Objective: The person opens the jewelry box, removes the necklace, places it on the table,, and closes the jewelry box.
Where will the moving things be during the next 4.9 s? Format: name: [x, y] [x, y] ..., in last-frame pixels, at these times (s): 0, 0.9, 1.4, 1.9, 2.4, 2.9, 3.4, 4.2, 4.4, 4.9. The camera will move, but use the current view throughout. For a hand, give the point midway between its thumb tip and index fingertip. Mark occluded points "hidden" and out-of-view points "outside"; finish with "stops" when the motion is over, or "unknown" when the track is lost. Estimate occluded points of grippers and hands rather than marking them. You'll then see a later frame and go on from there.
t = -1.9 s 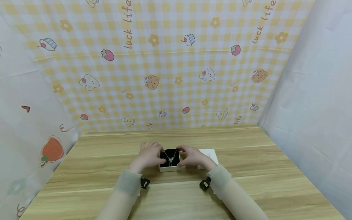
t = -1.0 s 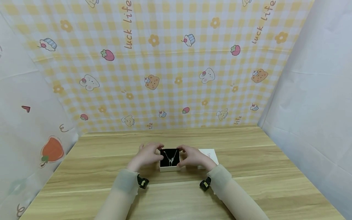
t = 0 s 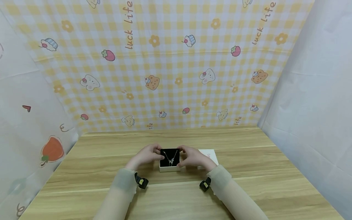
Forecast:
black square jewelry pad: [170, 157] [170, 158] [170, 158] [170, 159] [171, 158] [170, 158] [170, 153] [169, 145] stops
silver pendant necklace: [171, 161] [171, 161] [171, 163] [171, 162] [172, 162] [171, 161] [171, 156] [170, 148] stops
left hand: [161, 156] [161, 159] [162, 163] [163, 161] [163, 161] [162, 160] [163, 154] [162, 146] stops

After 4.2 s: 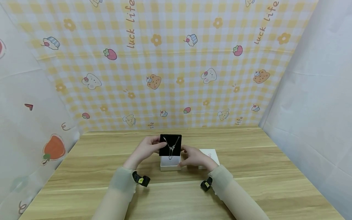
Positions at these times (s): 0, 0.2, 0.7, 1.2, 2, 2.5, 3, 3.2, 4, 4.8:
right hand: [175, 159] [175, 159] [175, 157] [177, 150] [168, 144] [167, 135] [169, 130] stops

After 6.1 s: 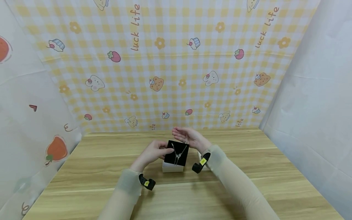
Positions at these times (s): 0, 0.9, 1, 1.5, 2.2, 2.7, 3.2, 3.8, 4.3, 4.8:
right hand: [173, 129] [174, 127] [174, 127] [174, 127] [176, 126] [178, 125] [180, 123] stops

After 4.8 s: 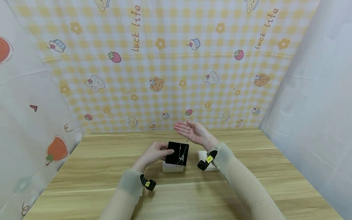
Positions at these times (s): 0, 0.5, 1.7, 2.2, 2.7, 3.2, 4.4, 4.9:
silver pendant necklace: [182, 157] [182, 157] [185, 155] [186, 153] [188, 149] [187, 142] stops

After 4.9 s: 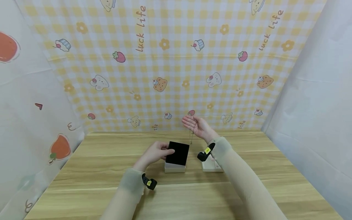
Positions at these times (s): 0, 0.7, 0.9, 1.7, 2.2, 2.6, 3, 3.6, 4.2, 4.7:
black square jewelry pad: [178, 153] [176, 152] [176, 152] [176, 152] [176, 152] [174, 149] [169, 143] [164, 137] stops
silver pendant necklace: [191, 141] [187, 140] [188, 141] [185, 138] [189, 138] [184, 137] [180, 137] [175, 139] [179, 144] [181, 146]
left hand: [171, 154] [170, 152] [170, 152] [170, 152] [171, 152] [168, 149] [163, 143] [158, 137] stops
right hand: [188, 116] [184, 114] [185, 115] [185, 113] [184, 113] [180, 114] [177, 115] [170, 118] [176, 123] [180, 123]

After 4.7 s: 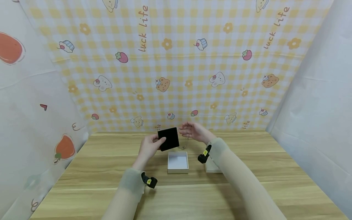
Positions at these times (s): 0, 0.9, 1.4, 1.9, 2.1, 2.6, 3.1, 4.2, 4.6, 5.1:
right hand: [183, 124] [190, 125] [194, 126] [197, 127] [197, 128] [198, 128] [198, 129] [201, 131] [205, 129] [207, 129]

